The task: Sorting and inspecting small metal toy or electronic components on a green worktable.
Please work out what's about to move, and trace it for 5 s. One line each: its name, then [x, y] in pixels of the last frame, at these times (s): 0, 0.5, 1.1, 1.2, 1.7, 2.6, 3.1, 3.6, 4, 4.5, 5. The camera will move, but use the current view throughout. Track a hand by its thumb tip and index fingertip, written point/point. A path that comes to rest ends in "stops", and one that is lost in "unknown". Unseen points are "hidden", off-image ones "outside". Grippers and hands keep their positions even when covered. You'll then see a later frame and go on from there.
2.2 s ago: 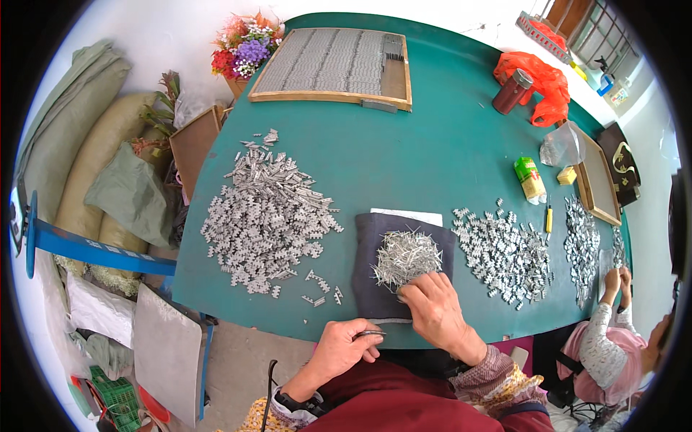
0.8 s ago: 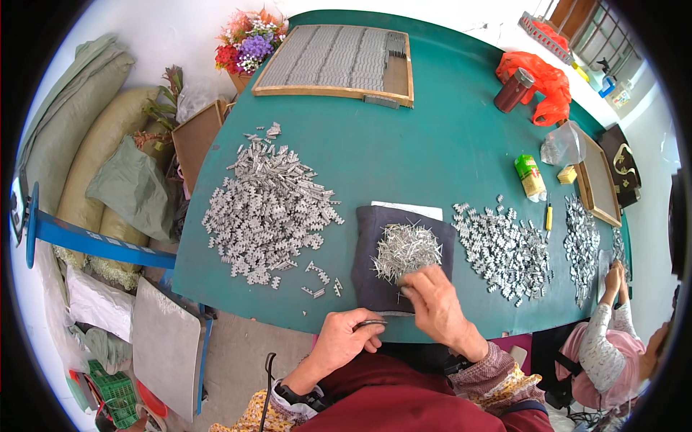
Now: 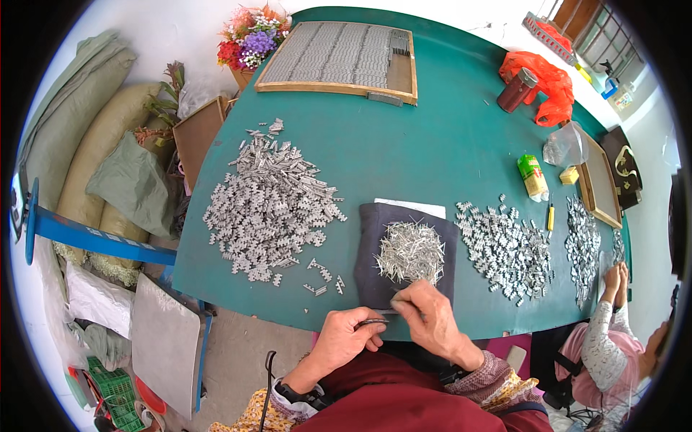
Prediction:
left hand: [381, 325]/[384, 323] [382, 328]/[384, 326] [381, 328]/[384, 329] [382, 330]/[384, 330] [378, 324]/[383, 325] [377, 324]/[378, 323] [380, 327]/[381, 326] [382, 330]/[382, 333] [382, 329]/[384, 329] [374, 326]/[372, 296] [372, 316]/[374, 296]
right hand: [398, 306]/[398, 302] [385, 315]/[386, 313] [386, 320]/[386, 317] [388, 321]/[388, 317] [376, 342]/[378, 306] [395, 295]/[394, 291] [383, 314]/[383, 308] [385, 320]/[384, 313] [383, 327]/[383, 318] [377, 335]/[367, 322] [386, 330]/[379, 306]

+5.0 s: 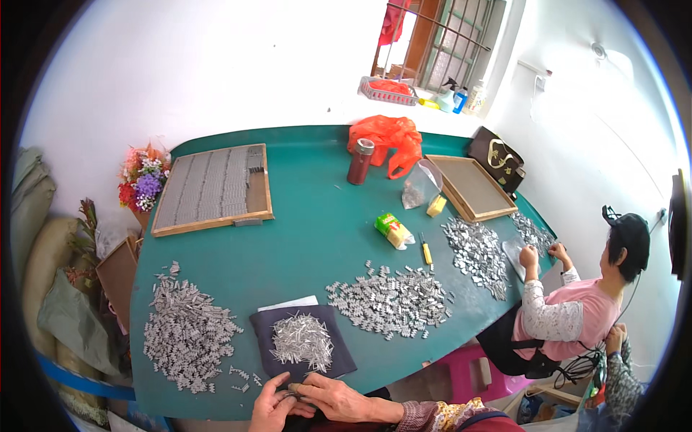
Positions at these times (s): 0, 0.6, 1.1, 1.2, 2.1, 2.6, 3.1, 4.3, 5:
metal watch-band link assembly: [290, 394] [288, 396] [269, 388] [249, 392] outside [205, 431] hidden [268, 424] [271, 424]
left hand: [292, 394]/[289, 380] [294, 399]/[295, 390] [273, 390]/[279, 386] [255, 391]/[261, 389] outside [206, 425]/[209, 420] [184, 428]/[188, 415] [275, 419]/[283, 415] [279, 421]/[286, 417]
right hand: [309, 401]/[292, 385] [310, 398]/[296, 385] [291, 383]/[278, 360] [271, 379]/[258, 354] [189, 399]/[193, 396] [226, 405]/[226, 410] [219, 387]/[218, 386] [291, 413]/[275, 411] [288, 408]/[289, 411]

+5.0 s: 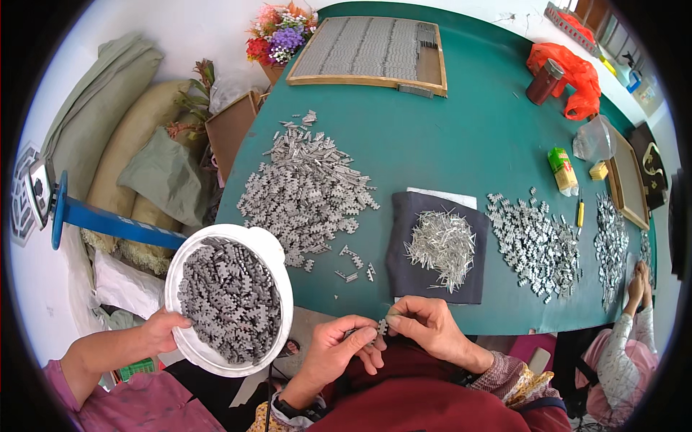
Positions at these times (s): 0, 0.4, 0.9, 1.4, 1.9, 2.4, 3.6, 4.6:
metal watch-band link assembly: [359, 333] [360, 332] [359, 330] [356, 328] [360, 325] [346, 320] hidden hidden
white plastic bowl: [229, 300] [229, 300] [229, 300] [229, 300] [229, 300] [229, 300] [469, 209] [564, 181]
batch of grey metal links: [229, 300] [229, 300] [229, 300] [229, 300] [229, 300] [229, 300] [472, 208] [539, 160]
left hand: [372, 332]/[380, 330] [372, 332]/[381, 329] [371, 329]/[378, 329] [366, 324]/[376, 325] [372, 326]/[376, 319] [354, 319]/[359, 315] [236, 340]/[255, 325] [303, 322]/[309, 321]
right hand: [392, 320]/[389, 323] [393, 318]/[388, 322] [393, 318]/[387, 314] [392, 317]/[390, 313] [389, 317]/[386, 318] [379, 308]/[375, 313] [509, 247]/[491, 217] [592, 173]/[577, 176]

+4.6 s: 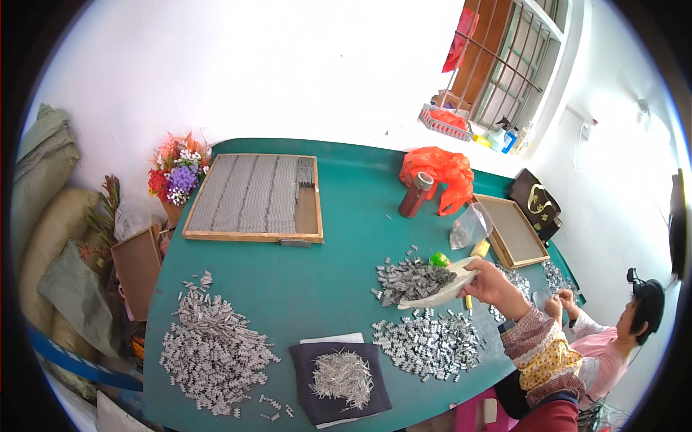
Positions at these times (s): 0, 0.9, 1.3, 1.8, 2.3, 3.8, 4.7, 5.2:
metal watch-band link assembly: hidden hidden hidden hidden hidden outside [172, 404] hidden
white plastic bowl: [441, 286] [471, 286] [491, 287] [307, 429] outside hidden hidden hidden
left hand: outside outside outside outside outside outside [184, 405]/[190, 406] [132, 429]/outside
right hand: [468, 265]/[455, 271] [496, 262]/[486, 270] [502, 277]/[487, 278] [386, 386]/[374, 369] outside/[246, 416] outside [439, 332]/[441, 324] unknown

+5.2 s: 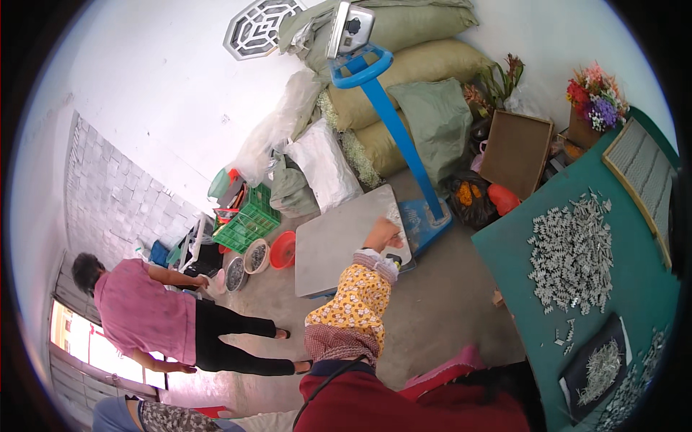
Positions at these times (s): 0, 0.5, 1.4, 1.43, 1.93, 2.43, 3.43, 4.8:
left hand: [403, 226]/[402, 230] [387, 238]/[388, 241] [459, 313]/[460, 316] [457, 314]/[458, 317] [483, 324]/[480, 327] [549, 380]/[545, 381] [452, 323]/[452, 325] [400, 393]/[418, 401]

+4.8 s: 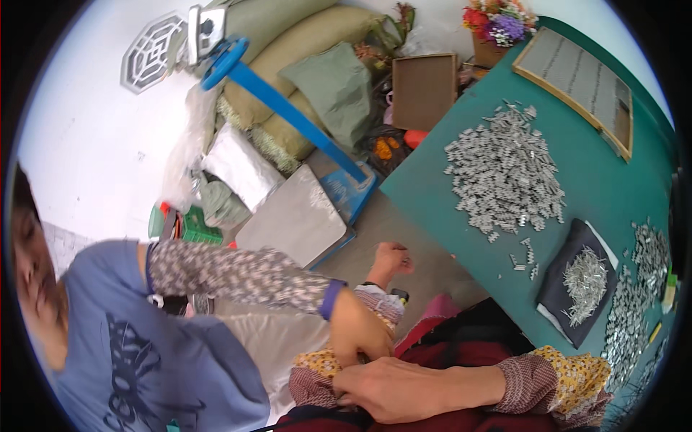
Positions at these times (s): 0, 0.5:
left hand: [358, 371]/[384, 373] [371, 250]/[373, 248]
right hand: [352, 400]/[350, 390] [338, 370]/[338, 358]

